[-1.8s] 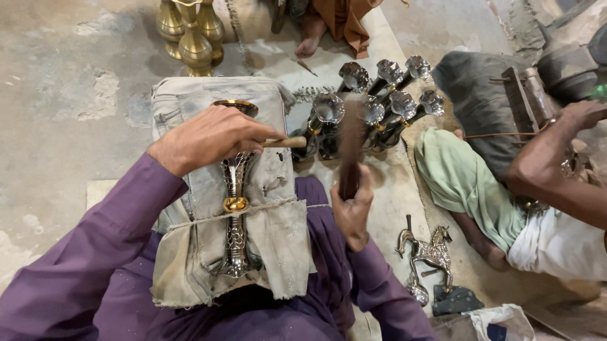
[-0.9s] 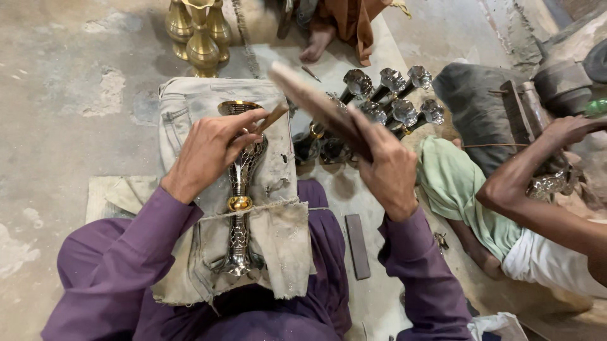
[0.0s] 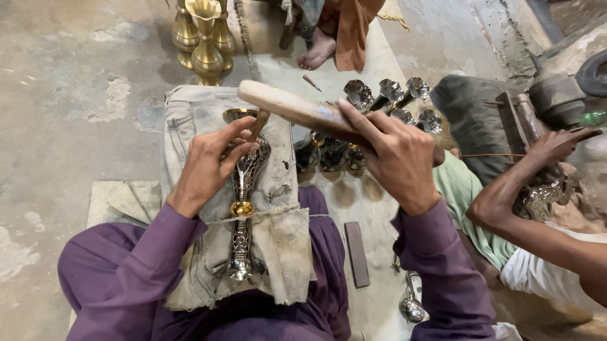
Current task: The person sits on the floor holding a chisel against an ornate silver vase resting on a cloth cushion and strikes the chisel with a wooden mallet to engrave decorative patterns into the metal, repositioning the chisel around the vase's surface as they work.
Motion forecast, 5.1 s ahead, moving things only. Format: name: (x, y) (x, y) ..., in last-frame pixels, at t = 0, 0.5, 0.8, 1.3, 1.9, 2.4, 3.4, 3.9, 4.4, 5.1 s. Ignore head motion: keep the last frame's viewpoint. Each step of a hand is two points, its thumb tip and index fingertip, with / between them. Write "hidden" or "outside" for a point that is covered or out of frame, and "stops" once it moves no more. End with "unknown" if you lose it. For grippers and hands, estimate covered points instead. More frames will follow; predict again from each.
wooden mallet stick: (332, 118) (314, 107) (295, 81) (299, 87) (306, 80) (321, 119) (323, 118) (287, 77) (297, 81) (323, 135)
small engraving chisel: (258, 126) (239, 124) (236, 125) (240, 121) (254, 130) (273, 134) (237, 120) (237, 120) (250, 122) (268, 130)
left hand: (252, 145)/(253, 115) (250, 139)/(235, 114) (249, 140)/(232, 116) (252, 140)/(237, 112) (254, 147)/(249, 117) (263, 152)/(274, 121) (247, 140)/(234, 108) (247, 140)/(235, 109) (250, 143)/(247, 110) (260, 146)/(272, 115)
right hand: (360, 139)/(341, 104) (356, 142)/(342, 97) (348, 115)/(329, 75) (346, 113)/(325, 76) (357, 129)/(346, 78) (355, 154)/(356, 117) (317, 183)/(325, 160) (334, 104)/(315, 63) (343, 118)/(332, 75) (351, 174)/(350, 132)

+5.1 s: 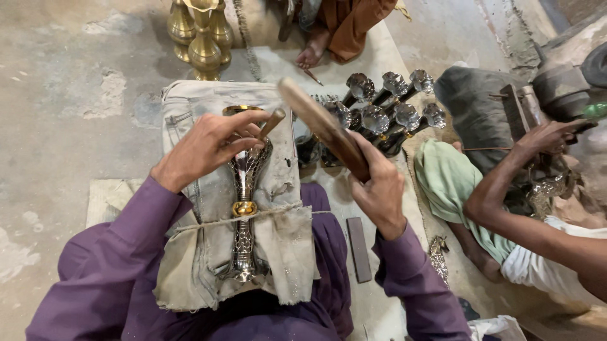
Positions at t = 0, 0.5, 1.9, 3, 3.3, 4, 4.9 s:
wooden mallet stick: (325, 131) (342, 147) (317, 98) (315, 103) (302, 97) (322, 114) (312, 64)
small engraving chisel: (268, 126) (281, 142) (253, 119) (229, 127) (228, 127) (234, 111) (255, 111)
left hand: (260, 143)/(273, 110) (265, 153)/(285, 132) (250, 140)/(248, 107) (240, 144)/(224, 117) (239, 145)/(225, 118) (247, 132)/(229, 104) (255, 132)/(253, 101)
right hand: (353, 170)/(353, 128) (340, 182)/(351, 154) (353, 132)/(344, 86) (332, 96)/(298, 70) (337, 99)/(299, 71) (345, 135)/(326, 98) (347, 113)/(341, 67)

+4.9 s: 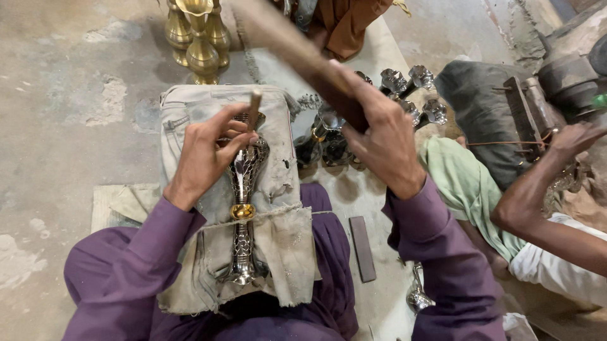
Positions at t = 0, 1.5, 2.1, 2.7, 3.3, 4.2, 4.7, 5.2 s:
wooden mallet stick: (308, 64) (319, 171) (348, 136) (351, 108) (290, 204) (260, 243) (354, 208) (330, 131)
small engraving chisel: (253, 113) (278, 133) (274, 128) (264, 120) (191, 170) (204, 199) (203, 130) (229, 122)
left hand: (253, 134)/(251, 103) (263, 147)/(283, 124) (262, 146)/(274, 119) (254, 142)/(261, 110) (209, 185)/(188, 166) (222, 223)/(205, 196) (217, 146)/(201, 118) (244, 137)/(225, 114)
right hand: (345, 112)/(337, 66) (328, 200)/(332, 164) (356, 168)/(368, 131) (360, 148)/(368, 103) (293, 253)/(293, 214) (272, 272)/(274, 248) (284, 239)/(295, 230) (340, 179)/(352, 138)

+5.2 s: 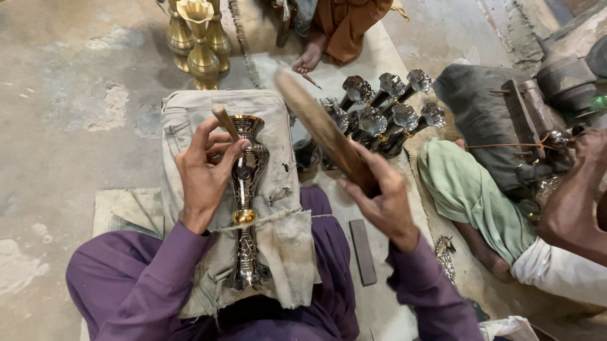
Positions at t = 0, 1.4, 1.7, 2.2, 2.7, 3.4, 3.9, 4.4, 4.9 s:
wooden mallet stick: (329, 134) (312, 103) (350, 102) (362, 125) (360, 141) (335, 130) (332, 98) (307, 88) (288, 85)
small engraving chisel: (230, 127) (264, 122) (277, 127) (281, 133) (284, 141) (262, 115) (258, 114) (238, 121) (237, 124)
left hand: (244, 142)/(225, 119) (260, 142)/(261, 112) (265, 148)/(275, 118) (269, 151)/(280, 125) (269, 154)/(283, 132) (256, 138)/(260, 109) (259, 136)/(258, 106) (251, 139)/(235, 115) (251, 142)/(233, 120)
right hand: (340, 182)/(351, 142) (355, 137)/(341, 90) (359, 161)/(362, 113) (356, 178)/(372, 134) (351, 182)/(369, 145) (364, 163)/(356, 126) (364, 125)/(348, 79) (343, 99)/(317, 61) (322, 98)/(293, 59)

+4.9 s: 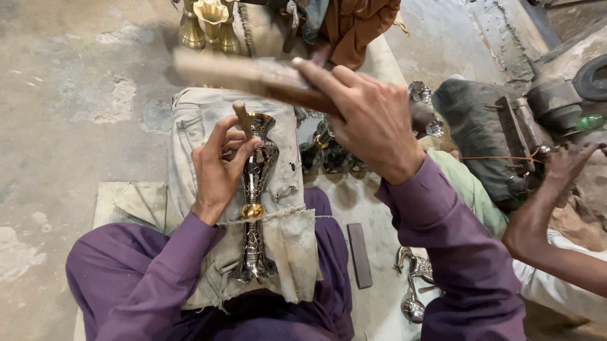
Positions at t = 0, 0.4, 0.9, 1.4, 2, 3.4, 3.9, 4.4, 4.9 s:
wooden mallet stick: (299, 87) (325, 113) (334, 123) (358, 146) (329, 164) (319, 77) (284, 71) (257, 73) (285, 84)
small engraving chisel: (245, 123) (265, 125) (280, 135) (285, 145) (292, 151) (266, 121) (246, 125) (237, 130) (261, 133)
left hand: (257, 141)/(241, 119) (263, 142)/(262, 116) (270, 152)/(280, 121) (276, 158)/(290, 134) (274, 163)/(292, 148) (261, 140)/(265, 113) (255, 142)/(243, 117) (251, 145)/(235, 122) (258, 150)/(257, 121)
right hand: (330, 101)/(306, 63) (354, 126)/(333, 91) (357, 166)/(362, 119) (356, 176)/(364, 154) (341, 197)/(347, 172) (359, 130)/(347, 80) (340, 110)/(313, 60) (322, 101)/(290, 63) (340, 124)/(321, 84)

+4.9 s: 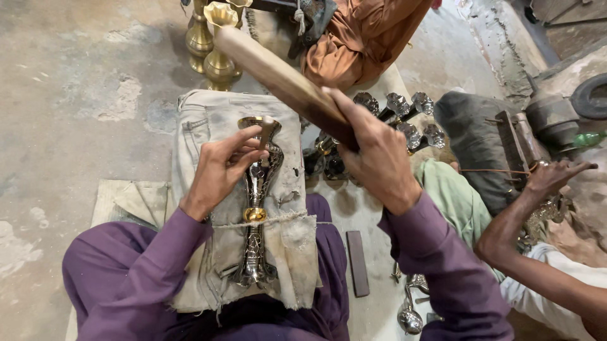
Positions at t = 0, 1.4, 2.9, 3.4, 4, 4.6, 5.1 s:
wooden mallet stick: (292, 90) (250, 254) (337, 208) (322, 154) (332, 143) (342, 121) (326, 118)
small engraving chisel: (265, 137) (218, 187) (230, 125) (279, 129) (284, 136) (276, 133) (268, 127)
left hand: (261, 154)/(262, 125) (230, 207)/(217, 186) (234, 147)/(228, 110) (266, 146)/(280, 119) (271, 153)/(285, 127) (268, 149)/(277, 120) (266, 147)/(264, 119)
right hand: (344, 132)/(328, 92) (275, 277)/(275, 254) (286, 228)/(296, 224) (324, 196)/(335, 161) (353, 180)/(362, 144) (358, 163)/(364, 123) (358, 143)/(351, 98)

